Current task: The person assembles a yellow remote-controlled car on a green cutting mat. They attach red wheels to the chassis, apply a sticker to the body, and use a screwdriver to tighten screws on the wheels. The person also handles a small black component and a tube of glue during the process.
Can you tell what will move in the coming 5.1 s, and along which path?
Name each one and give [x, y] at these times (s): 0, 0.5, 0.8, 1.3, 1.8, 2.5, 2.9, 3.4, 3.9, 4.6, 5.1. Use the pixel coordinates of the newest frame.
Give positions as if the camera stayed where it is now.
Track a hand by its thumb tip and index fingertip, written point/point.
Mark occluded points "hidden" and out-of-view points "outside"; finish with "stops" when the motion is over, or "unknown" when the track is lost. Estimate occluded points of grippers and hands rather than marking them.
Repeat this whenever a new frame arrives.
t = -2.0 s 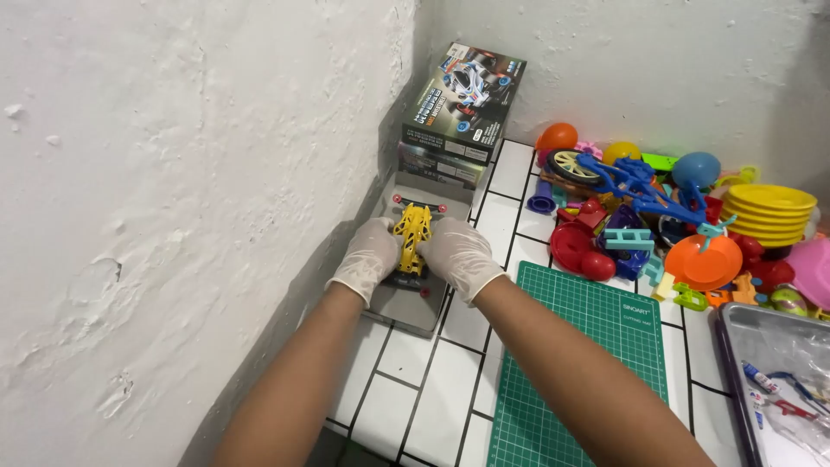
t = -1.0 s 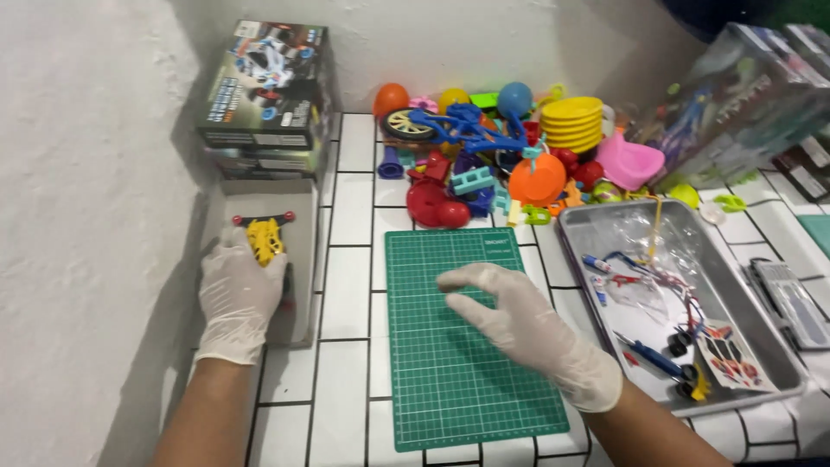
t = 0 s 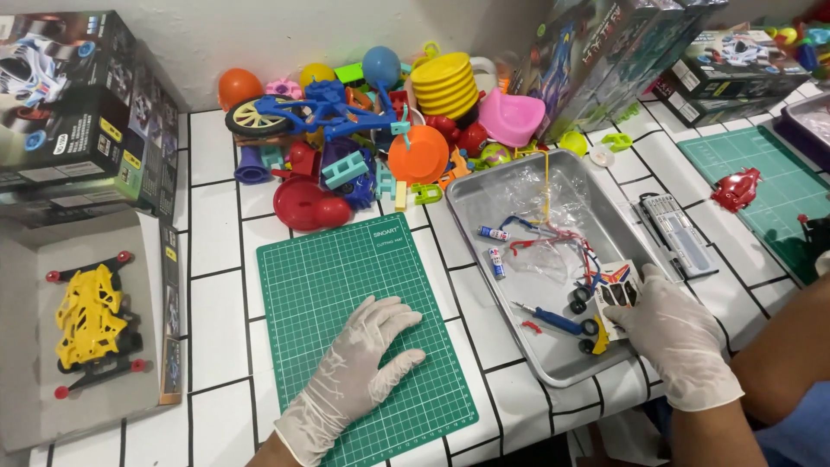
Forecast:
yellow toy car: [92, 318] [92, 318] [92, 318] [92, 318] [86, 317] [113, 293] [96, 304] [31, 323] [261, 313] [374, 303] [380, 311]
sticker sheet: [616, 293] [662, 274] [545, 274] [283, 324] [115, 307] [120, 297] [131, 297] stops
yellow spoiler piece: [600, 337] [600, 337] [600, 337] [600, 337] [600, 337] [600, 337] [600, 337] [600, 337] [605, 334] [563, 298] [412, 341]
small red roller wheel: [137, 366] [137, 366] [137, 366] [137, 366] [132, 369] [161, 350] [158, 356] [122, 370] [316, 372] [418, 358] [436, 357]
left hand: [423, 352]/[422, 319] [418, 349]/[418, 318] [409, 338]/[409, 307] [259, 347]/[266, 346] [49, 352]/[1, 330] [125, 323]/[43, 307] [112, 326]/[58, 321] [37, 335]/[11, 317] [273, 331]/[272, 298] [367, 317]/[373, 289] [370, 325]/[373, 298]
right hand: [606, 308]/[643, 299] [678, 276]/[675, 277] [560, 271]/[550, 274] [292, 316]/[291, 334] [108, 315]/[121, 250] [87, 311]/[124, 245] [336, 277]/[343, 235] [610, 325]/[616, 319] [612, 333]/[616, 337] [563, 293]/[552, 258] [434, 347]/[434, 338]

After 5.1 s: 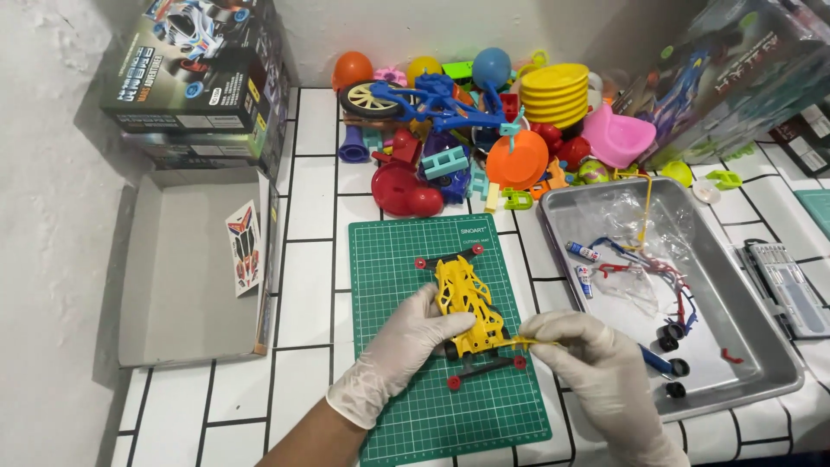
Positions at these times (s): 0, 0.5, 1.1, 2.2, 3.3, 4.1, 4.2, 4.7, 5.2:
yellow toy car: [468, 306] [466, 315] [466, 319] [466, 320] [465, 318] [462, 318] [462, 319] [480, 317] [497, 326]
yellow spoiler piece: [519, 341] [473, 346] [470, 350] [469, 355] [466, 354] [463, 356] [464, 357] [494, 373] [515, 387]
small red roller wheel: [519, 363] [515, 383] [517, 387] [516, 392] hidden hidden hidden [525, 383] hidden
left hand: [476, 317]/[469, 292] [477, 321]/[473, 301] [478, 323]/[473, 306] [477, 321]/[475, 305] [477, 321]/[444, 290] [480, 320]/[474, 311] [480, 323]/[473, 309] [492, 336]/[474, 289] [516, 398]/[474, 292]
right hand: [535, 351]/[540, 343] [501, 352]/[503, 349] [501, 357]/[501, 356] [503, 363]/[495, 354] [487, 353]/[484, 343] [498, 353]/[487, 349] [497, 356]/[484, 349] [525, 356]/[504, 311] [519, 385]/[475, 355]

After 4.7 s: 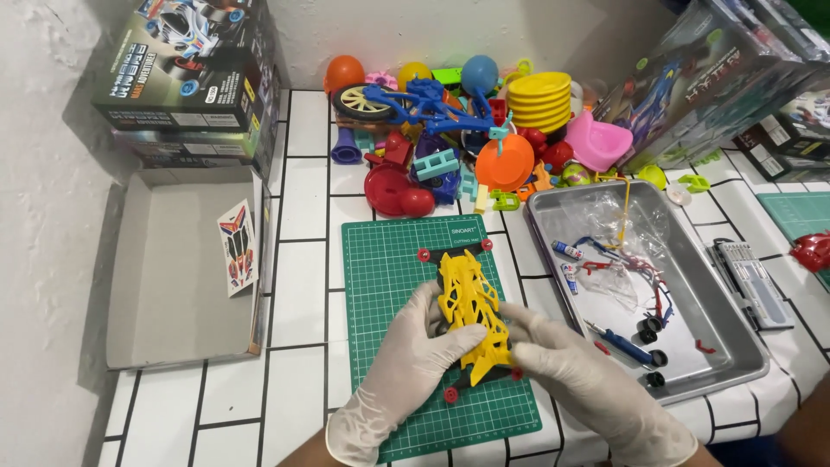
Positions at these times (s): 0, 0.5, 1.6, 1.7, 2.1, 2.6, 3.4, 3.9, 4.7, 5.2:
yellow toy car: [472, 311] [488, 318] [521, 359] [521, 360] [517, 356] [510, 344] [493, 358] [508, 383] [499, 378] [479, 345]
yellow spoiler piece: [489, 362] [504, 371] [535, 405] [536, 405] [530, 399] [522, 389] [544, 405] [561, 409] [556, 411] [531, 409]
left hand: [484, 329]/[465, 286] [509, 387]/[466, 288] [515, 434]/[492, 322] [516, 434]/[484, 324] [513, 423]/[486, 323] [512, 405]/[483, 316] [515, 400]/[474, 336] [529, 415]/[471, 358] [518, 410]/[469, 374] [505, 375]/[477, 307]
right hand: [516, 347]/[494, 307] [512, 373]/[468, 349] [537, 429]/[499, 367] [536, 429]/[499, 363] [529, 421]/[498, 356] [520, 405]/[492, 350] [532, 420]/[509, 321] [529, 431]/[518, 335] [532, 427]/[518, 335] [547, 415]/[552, 377]

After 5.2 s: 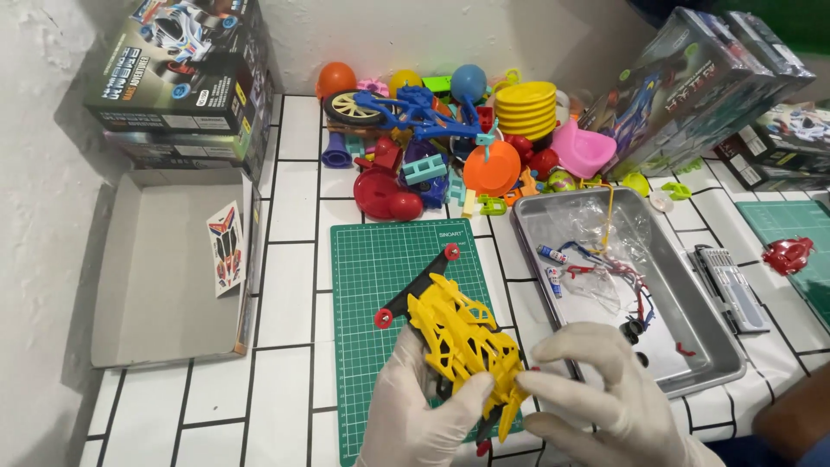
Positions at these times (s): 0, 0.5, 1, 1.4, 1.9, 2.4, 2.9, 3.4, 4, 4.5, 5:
yellow toy car: [463, 344] [466, 357] [467, 349] [455, 328] [450, 287] [443, 286] [420, 271] [417, 268] [423, 271] [427, 274] [409, 261]
yellow spoiler piece: [511, 406] [515, 430] [512, 414] [500, 383] [471, 324] [464, 320] [472, 289] [468, 301] [472, 304] [465, 294] [444, 277]
left hand: [487, 373]/[462, 307] [500, 392]/[482, 342] [493, 378]/[476, 329] [481, 345]/[473, 312] [473, 291]/[462, 293] [467, 291]/[459, 294] [437, 275]/[429, 265] [437, 282]/[423, 253] [444, 291]/[428, 260] [450, 290]/[436, 267] [424, 266]/[413, 243]
right hand: [527, 412]/[531, 374] [527, 434]/[517, 399] [501, 408]/[466, 349] [501, 381]/[455, 333] [478, 318]/[477, 306] [474, 319]/[463, 311] [479, 283]/[481, 286] [481, 296]/[473, 293] [482, 291]/[476, 289] [472, 288]/[469, 292] [466, 273]/[458, 251]

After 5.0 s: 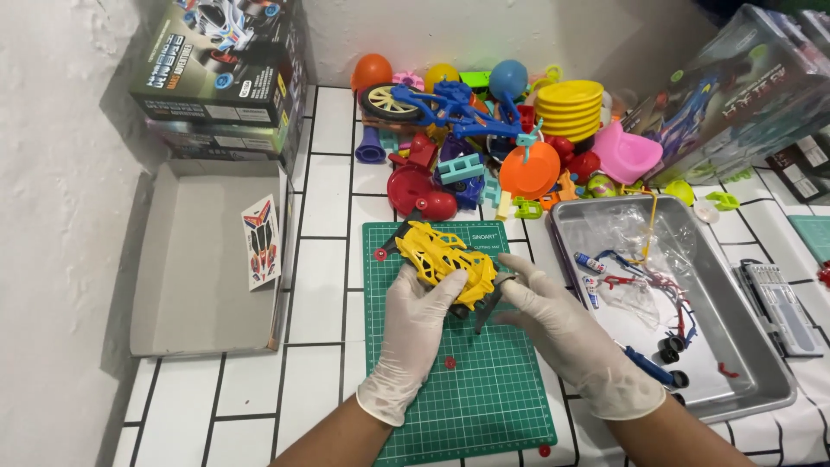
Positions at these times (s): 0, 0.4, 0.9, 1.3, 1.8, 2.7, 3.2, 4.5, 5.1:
yellow toy car: [445, 265] [447, 265] [443, 261] [446, 266] [478, 283] [469, 277] [462, 273] [470, 284] [465, 281]
yellow spoiler piece: [480, 283] [482, 284] [451, 272] [455, 284] [493, 313] [485, 305] [474, 291] [477, 314] [473, 310]
small red roller wheel: [545, 450] [545, 450] [545, 450] [545, 450] [545, 450] [545, 450] [542, 451] [521, 331] [514, 340]
left hand: [462, 272]/[448, 245] [469, 277]/[455, 254] [432, 251]/[444, 249] [441, 252]/[455, 251] [500, 328]/[495, 284] [486, 307]/[484, 273] [455, 270]/[471, 267] [472, 284]/[480, 278] [470, 280]/[478, 275]
right hand: [506, 281]/[493, 256] [486, 290]/[484, 284] [527, 377]/[516, 362] [548, 434]/[551, 395] [501, 314]/[488, 285] [540, 317]/[515, 287] [544, 445]/[545, 432] [522, 338]/[520, 330] [514, 349]/[516, 339]

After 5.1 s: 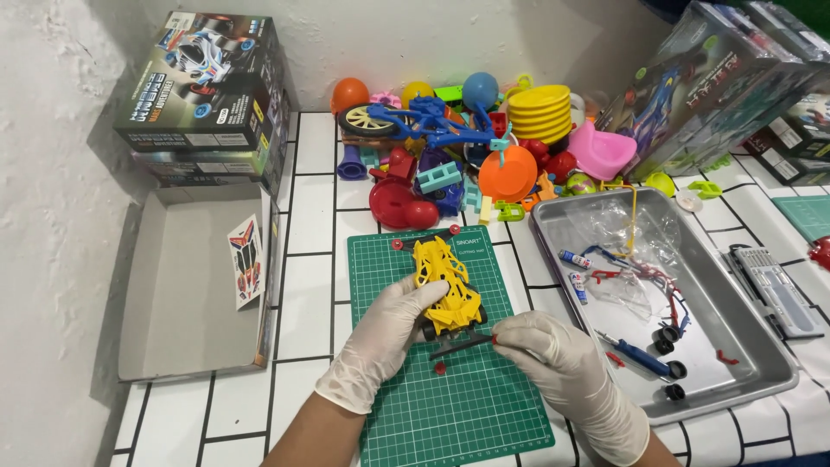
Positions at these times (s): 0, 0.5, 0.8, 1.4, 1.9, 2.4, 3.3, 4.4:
yellow toy car: [445, 285] [423, 269] [421, 271] [428, 280] [407, 258] [437, 267] [439, 278] [437, 279]
yellow spoiler piece: [455, 313] [447, 288] [458, 280] [466, 271] [488, 269] [477, 277] [456, 295] [451, 296]
small red roller wheel: [494, 339] [487, 328] [483, 324] [483, 324] [483, 324] [483, 324] [483, 324] hidden
left hand: [448, 283]/[458, 279] [433, 269]/[430, 253] [437, 272]/[439, 257] [457, 284]/[434, 265] [431, 268]/[411, 246] [438, 269]/[445, 254] [450, 280]/[439, 254] [444, 276]/[456, 272]
right hand: [496, 348]/[496, 337] [486, 328]/[483, 324] [471, 286]/[472, 273] [464, 279]/[467, 274] [490, 268]/[482, 258] [482, 284]/[476, 260] [468, 297]/[461, 285] [463, 312]/[454, 286]

